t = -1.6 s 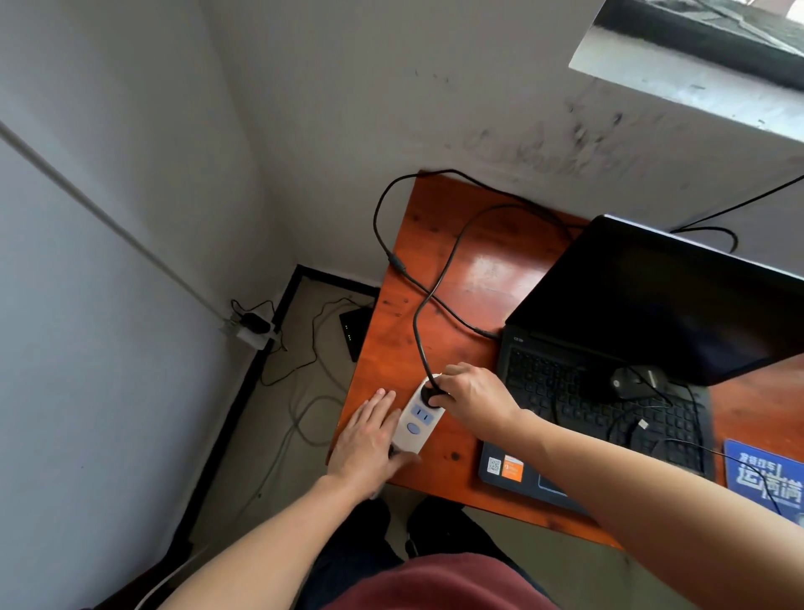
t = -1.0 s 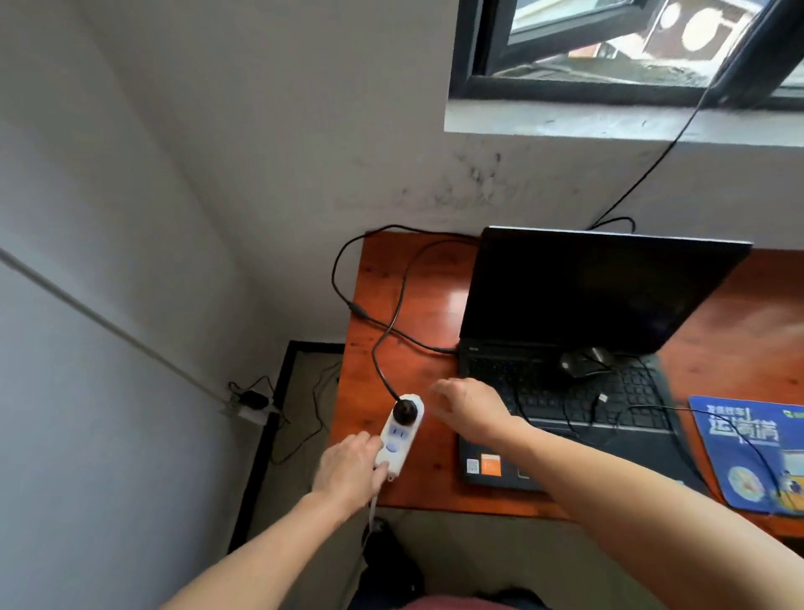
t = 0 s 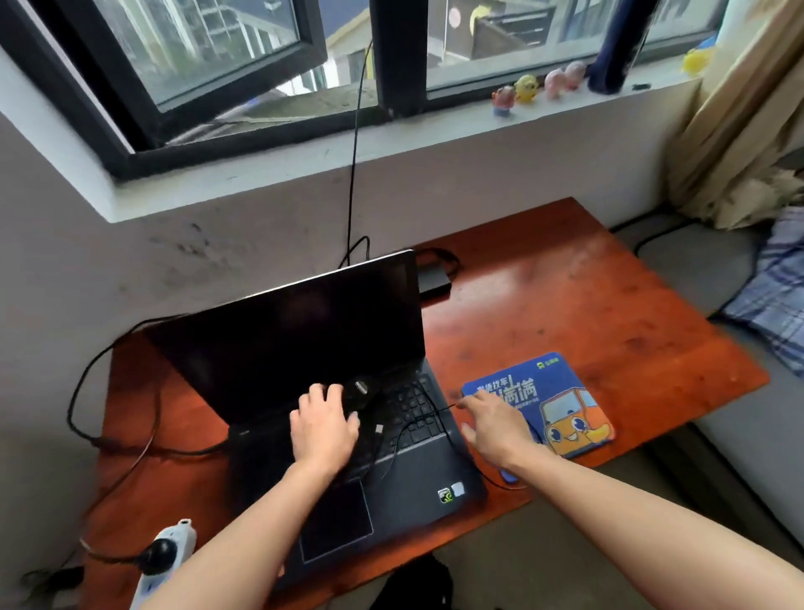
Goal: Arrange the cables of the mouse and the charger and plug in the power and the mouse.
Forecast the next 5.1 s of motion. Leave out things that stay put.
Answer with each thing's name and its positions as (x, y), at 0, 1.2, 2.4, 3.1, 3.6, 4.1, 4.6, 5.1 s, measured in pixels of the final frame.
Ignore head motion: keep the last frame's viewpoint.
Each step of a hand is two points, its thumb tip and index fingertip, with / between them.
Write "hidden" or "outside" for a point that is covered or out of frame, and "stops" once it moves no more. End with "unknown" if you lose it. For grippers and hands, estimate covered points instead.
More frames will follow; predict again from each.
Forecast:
black wired mouse: (356, 394) (459, 340) (462, 292) (582, 245) (559, 391) (552, 405) stops
black USB mouse cable: (433, 413) (503, 390) (499, 337) (446, 288) (387, 336) (433, 318) (452, 278) (456, 241)
left hand: (355, 410)/(337, 387) (442, 329)/(443, 350) (464, 314)/(447, 312) (438, 277)/(448, 296) (377, 345)/(368, 349) (430, 316)/(432, 322) (399, 302)/(402, 319) (450, 241)/(451, 251)
right hand: (462, 421)/(459, 402) (483, 344)/(478, 321) (470, 272)/(467, 289) (543, 230)/(548, 251) (531, 373)/(553, 370) (496, 339)/(485, 319) (520, 248)/(521, 252) (472, 264)/(450, 236)

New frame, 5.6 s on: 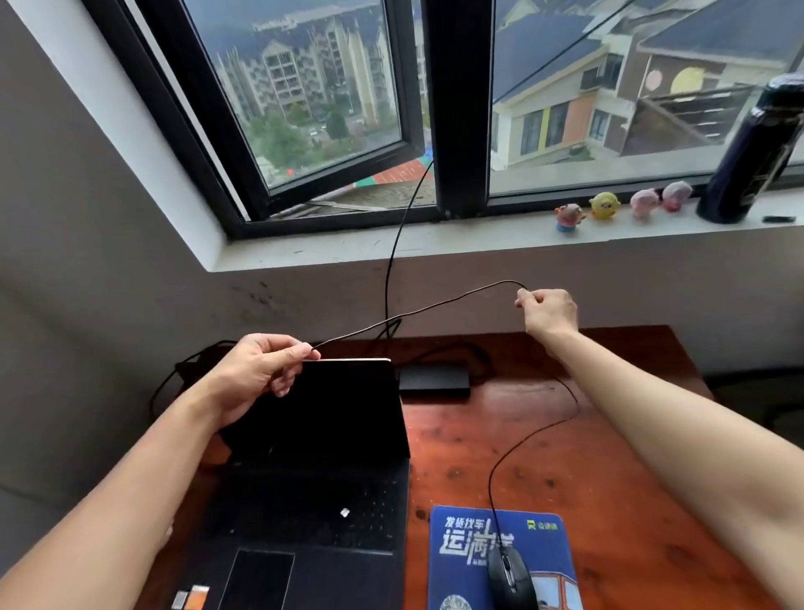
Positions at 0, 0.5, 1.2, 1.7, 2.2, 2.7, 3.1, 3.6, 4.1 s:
black USB mouse cable: (415, 312) (386, 249) (388, 347) (461, 356) (433, 439) (440, 466) (435, 466) (458, 464) (455, 465)
left hand: (311, 349)/(319, 362) (340, 254)/(342, 259) (270, 317)/(278, 310) (322, 302)/(326, 301) (384, 457)/(385, 466) (384, 478)/(385, 491) (377, 502)/(378, 516) (372, 518)/(363, 490) (370, 522)/(363, 493)
right hand: (521, 292)/(514, 309) (406, 307)/(403, 310) (469, 388)/(474, 398) (444, 342)/(440, 350) (429, 423)/(424, 428) (441, 452)/(450, 457) (402, 506)/(402, 497) (433, 495)/(436, 491) (426, 494)/(427, 489)

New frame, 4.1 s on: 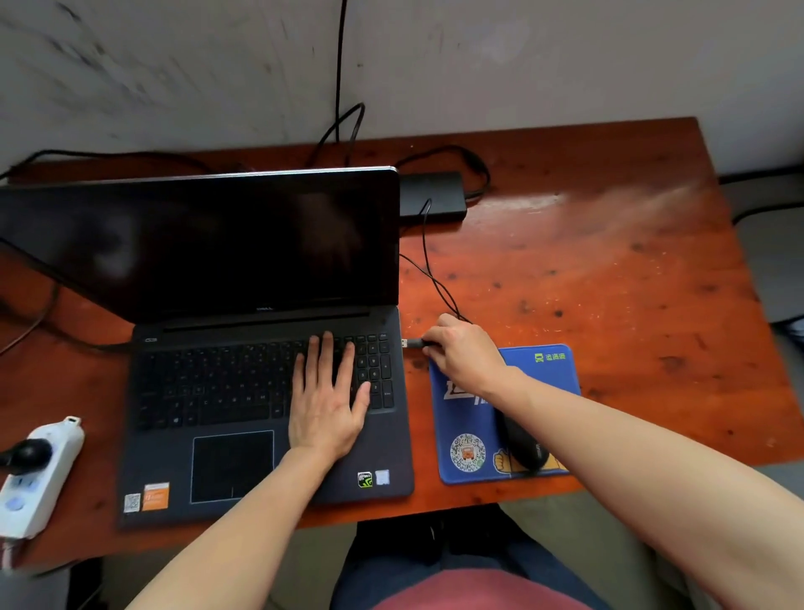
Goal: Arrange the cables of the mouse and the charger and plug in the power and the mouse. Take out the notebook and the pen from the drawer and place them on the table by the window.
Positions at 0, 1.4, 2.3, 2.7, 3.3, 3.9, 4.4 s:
black wired mouse: (523, 443) (523, 421) (522, 476) hidden hidden hidden hidden
left hand: (363, 383)/(344, 350) (436, 445)/(441, 403) (320, 506)/(313, 478) outside unknown
right hand: (426, 345)/(423, 337) (485, 407)/(515, 380) (396, 412)/(396, 391) outside unknown

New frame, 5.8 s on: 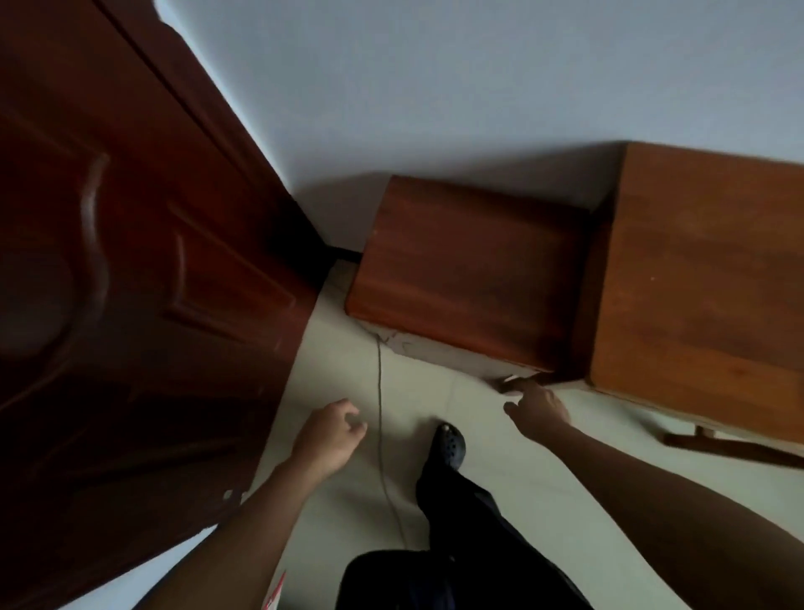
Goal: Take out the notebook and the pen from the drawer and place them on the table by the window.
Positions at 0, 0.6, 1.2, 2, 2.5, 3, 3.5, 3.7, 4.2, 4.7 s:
wooden drawer: (452, 353) (439, 348) (435, 376) (432, 383) (431, 379) (431, 379) (410, 373) (420, 373) (437, 374) (457, 366)
gray notebook with clasp: hidden hidden (423, 361) (423, 361) (423, 361) (417, 361) (471, 421) (509, 456) (559, 483) (565, 500)
black and silver pen: hidden hidden (471, 382) (478, 393) (487, 383) (467, 374) (510, 481) (532, 541) (577, 572) (581, 564)
left hand: (364, 425)/(356, 415) (391, 335)/(371, 317) (366, 364)/(356, 367) (365, 378)/(356, 374) (364, 379)/(358, 374) (366, 381)/(360, 382) (391, 378)/(404, 392) (398, 383)/(404, 392) (422, 357)/(422, 371) (438, 331)/(432, 340)
right hand: (506, 405)/(515, 390) (495, 375)/(518, 375) (499, 441)/(514, 424) (457, 401)/(468, 393) (486, 391)/(494, 388) (442, 362)/(456, 376) (495, 457)/(492, 461) (527, 507)/(520, 506) (559, 534)/(555, 539) (565, 513)/(559, 537)

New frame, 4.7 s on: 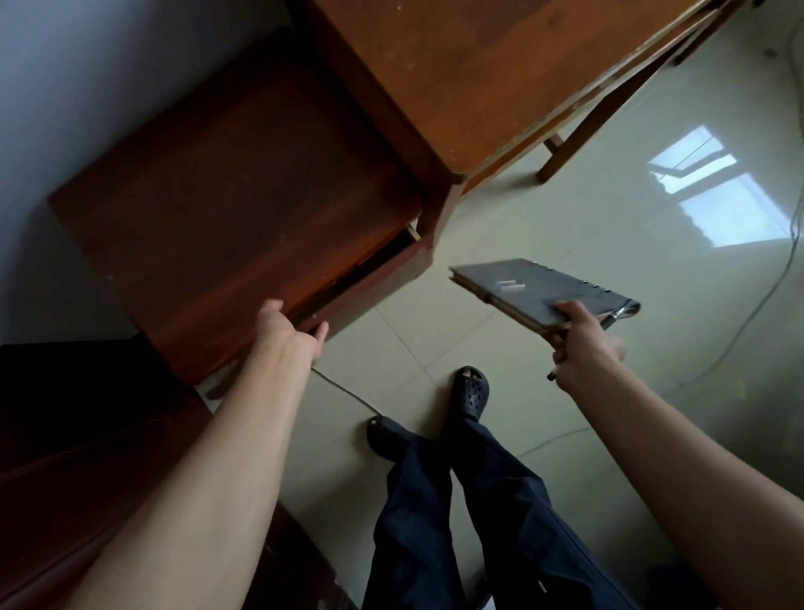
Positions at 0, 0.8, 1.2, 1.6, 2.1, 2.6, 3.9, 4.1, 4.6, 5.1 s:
wooden drawer: (345, 302) (336, 292) (317, 329) hidden hidden hidden hidden hidden hidden hidden
gray notebook with clasp: (540, 296) (445, 320) (471, 383) (797, 524) outside outside outside outside outside outside
black and silver pen: (603, 327) (507, 329) (565, 368) outside hidden outside outside outside outside outside
left hand: (289, 294)/(298, 308) (272, 277)/(306, 300) (400, 336)/(386, 308) outside/(754, 237) outside outside outside outside outside outside
right hand: (552, 305)/(567, 328) (464, 331)/(471, 339) (514, 397)/(528, 402) outside outside outside outside outside outside outside

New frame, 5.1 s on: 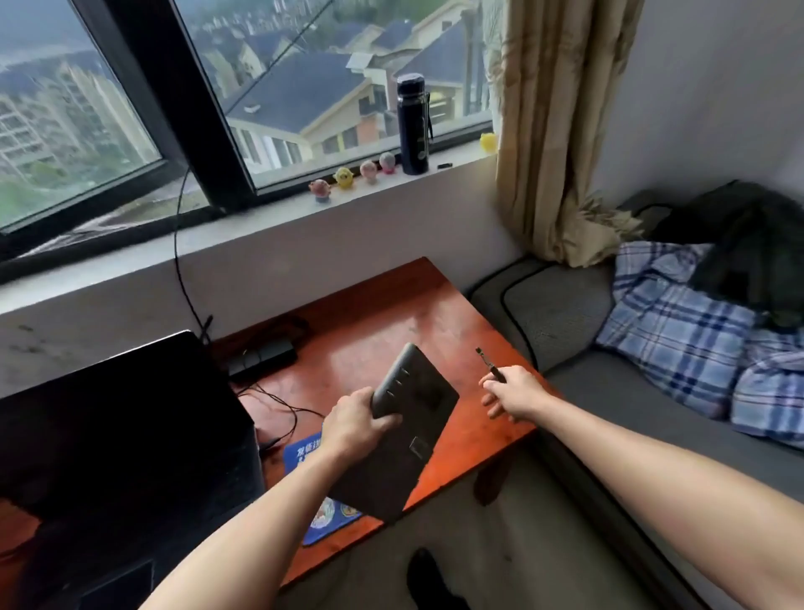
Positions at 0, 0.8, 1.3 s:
gray notebook with clasp: (400, 434) (443, 399) (437, 392)
black and silver pen: (494, 370) (476, 362) (461, 356)
left hand: (400, 416)/(383, 412) (414, 389)/(413, 395) (450, 430)/(403, 403)
right hand: (487, 382)/(482, 388) (465, 372)/(471, 381) (458, 370)/(471, 370)

